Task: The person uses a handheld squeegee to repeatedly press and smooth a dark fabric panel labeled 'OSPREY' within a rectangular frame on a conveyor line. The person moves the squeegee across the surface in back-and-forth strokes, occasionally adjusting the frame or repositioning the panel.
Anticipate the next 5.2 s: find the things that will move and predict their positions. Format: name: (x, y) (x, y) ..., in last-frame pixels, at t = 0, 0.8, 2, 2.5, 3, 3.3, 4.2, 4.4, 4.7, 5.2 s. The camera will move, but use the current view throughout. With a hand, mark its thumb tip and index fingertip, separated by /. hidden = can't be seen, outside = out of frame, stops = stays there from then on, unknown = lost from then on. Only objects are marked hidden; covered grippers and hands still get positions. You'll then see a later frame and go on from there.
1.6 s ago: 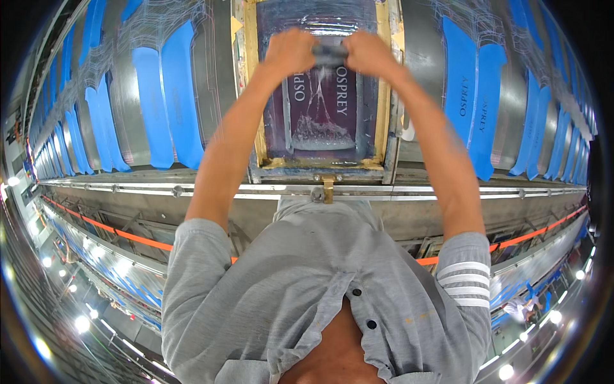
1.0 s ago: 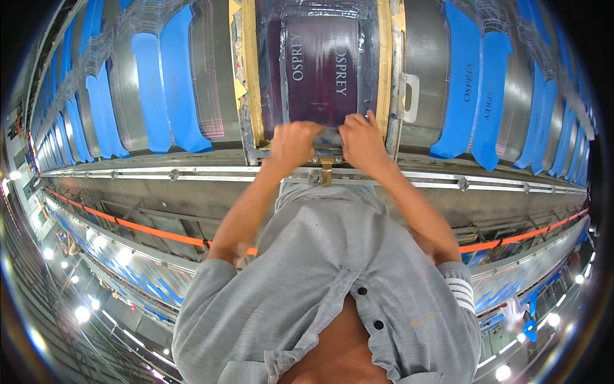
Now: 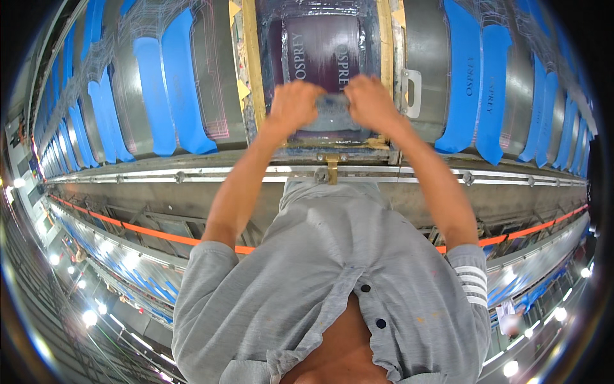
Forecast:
gray handheld squeegee: (332, 104) (323, 136) (318, 146) (319, 115) outside (329, 4) (332, 25) (330, 109) (331, 62) (327, 72)
yellow-edged OSPREY printing screen frame: (321, 60) (321, 60) (304, 65) (315, 52) (330, 46) stops
left hand: (311, 103)/(322, 94) (307, 138)/(320, 127) (297, 151)/(311, 135) (308, 126)/(315, 109) outside (306, 14)/(308, 9) (305, 29)/(321, 20) (310, 110)/(325, 98) (311, 60)/(321, 53) (306, 73)/(319, 63)
right hand: (353, 105)/(352, 99) (337, 144)/(339, 125) (426, 68)/(425, 89) (429, 63)/(423, 71) outside (350, 10)/outside (352, 30)/(352, 22) (350, 112)/(344, 99) (352, 65)/(351, 58) (349, 71)/(344, 64)

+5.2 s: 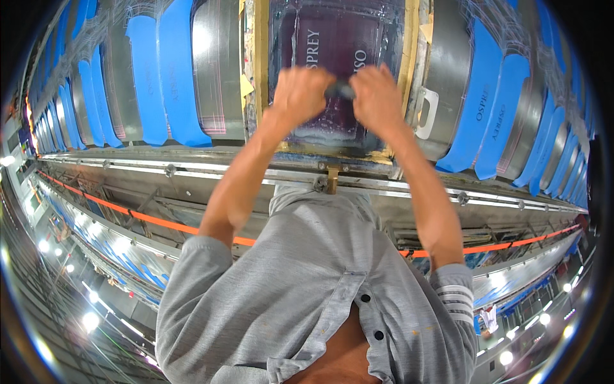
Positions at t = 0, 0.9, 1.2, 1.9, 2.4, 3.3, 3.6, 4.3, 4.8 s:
gray handheld squeegee: (340, 90) (348, 65) (368, 145) (411, 146) (445, 191) (453, 212) (446, 207) (374, 143) (376, 131)
yellow-edged OSPREY printing screen frame: (336, 60) (336, 60) (336, 60) (409, 64) (462, 107) (468, 140) (462, 128) (374, 57) (369, 47)
left hand: (320, 90)/(333, 81) (327, 63)/(335, 58) (351, 147)/(367, 134) (396, 145)/(406, 136) (443, 202)/(441, 187) (461, 232)/(455, 206) (449, 223)/(445, 200) (363, 149)/(367, 139) (360, 141)/(364, 127)
right hand: (360, 92)/(356, 85) (368, 65)/(365, 62) (380, 153)/(383, 137) (485, 100)/(480, 101) (534, 169)/(534, 160) unknown

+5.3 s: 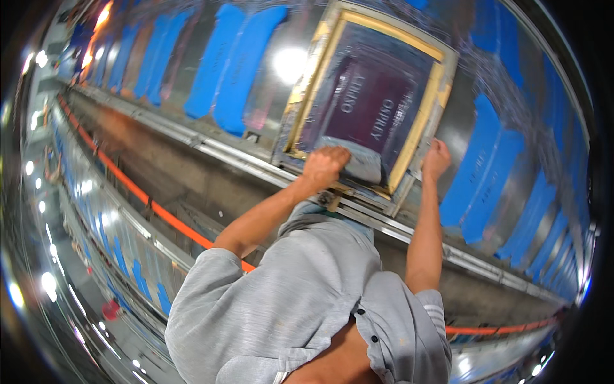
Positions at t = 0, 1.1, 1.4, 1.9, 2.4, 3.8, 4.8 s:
gray handheld squeegee: (350, 160) (335, 160) (359, 89) (340, 147) (371, 75) (329, 156) (331, 167)
yellow-edged OSPREY printing screen frame: (367, 106) (350, 105) (350, 105) (350, 105) (350, 105) (350, 105) (355, 98)
left hand: (338, 163)/(350, 152) (319, 154)/(333, 150) (349, 91)/(351, 85) (323, 145)/(338, 139) (352, 75)/(359, 71) (312, 154)/(328, 149) (315, 167)/(330, 157)
right hand: (435, 141)/(434, 139) (350, 161)/(349, 161) (379, 98)/(377, 96) (356, 154)/(353, 147) (385, 86)/(382, 82) (344, 163)/(344, 158) (425, 126)/(425, 124)

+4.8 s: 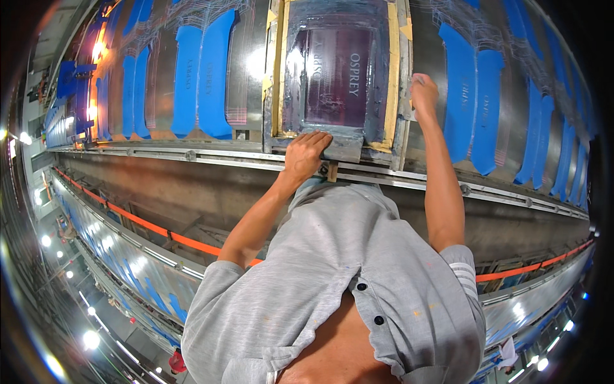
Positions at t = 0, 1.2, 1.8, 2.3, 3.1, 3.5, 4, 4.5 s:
gray handheld squeegee: (333, 144) (338, 114) (346, 70) (338, 106) (332, 128) (328, 34) (324, 133) (337, 125)
yellow-edged OSPREY printing screen frame: (336, 70) (340, 74) (329, 79) (329, 79) (329, 79) (329, 79) (325, 78) (343, 77)
left hand: (317, 149)/(329, 135) (317, 119)/(329, 101) (321, 69)/(329, 65) (320, 104)/(333, 97) (313, 123)/(321, 118) (300, 36)/(313, 27) (307, 136)/(320, 122) (332, 143)/(332, 123)
right hand: (413, 78)/(412, 76) (426, 92)/(423, 92) (405, 68)/(412, 60) (354, 102)/(352, 102) (411, 97)/(409, 96) (409, 95)/(409, 93) (412, 93)/(410, 91) (437, 87)/(436, 88)

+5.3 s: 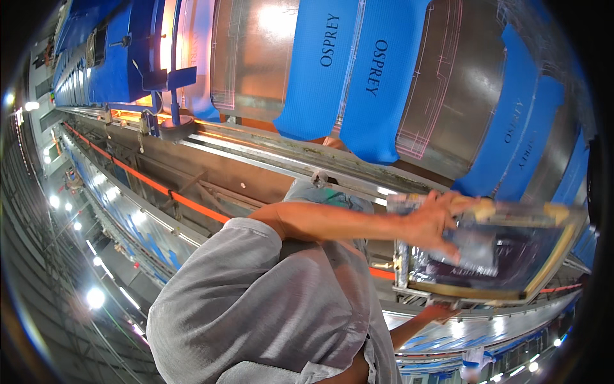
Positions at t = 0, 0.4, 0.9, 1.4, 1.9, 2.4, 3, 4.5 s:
gray handheld squeegee: (465, 250) (434, 297) (431, 288) (431, 260) (387, 207) (275, 102) (175, 134) (175, 124)
yellow-edged OSPREY printing screen frame: (485, 252) (452, 292) (449, 283) (448, 277) (440, 255) (356, 82) (238, 76) (247, 71)
left hand: (446, 264)/(457, 238) (411, 308)/(415, 294) (416, 296)/(427, 282) (417, 262)/(440, 238) (376, 204)/(392, 193) (262, 107)/(264, 99) (166, 137)/(167, 140) (167, 131)/(169, 125)
right hand: (460, 312)/(453, 303) (413, 333)/(403, 331) (415, 316)/(409, 315) (438, 289)/(438, 283) (424, 320)/(424, 309) (446, 152)/(442, 145) (313, 77)/(315, 76) (330, 72)/(336, 70)

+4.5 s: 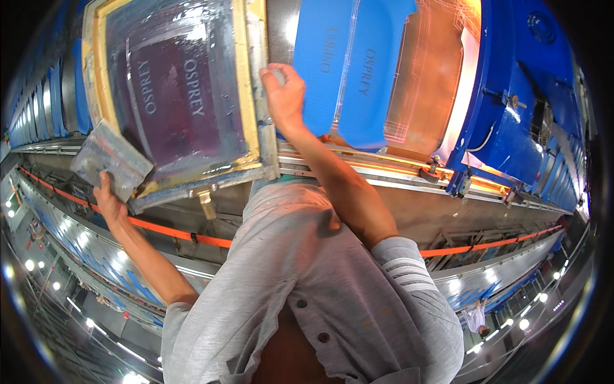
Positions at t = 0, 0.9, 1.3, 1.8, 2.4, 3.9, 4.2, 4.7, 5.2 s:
gray handheld squeegee: (111, 160) (229, 99) (230, 87) (332, 97) (321, 12) outside (331, 107) outside (325, 95)
yellow-edged OSPREY printing screen frame: (178, 86) (336, 52) (321, 54) (333, 59) (326, 13) stops
left hand: (103, 170)/(106, 163) (220, 102)/(226, 95) (243, 110)/(233, 108) (310, 121)/(311, 105) (292, 23)/(312, 8) outside (310, 100)/(319, 95) outside (296, 92)/(316, 81)
right hand: (267, 69)/(274, 66) (443, 78)/(441, 76) (426, 68)/(422, 65) (435, 72)/(429, 66) (429, 43)/(423, 39) outside (354, 109)/(347, 94) outside (351, 96)/(345, 87)

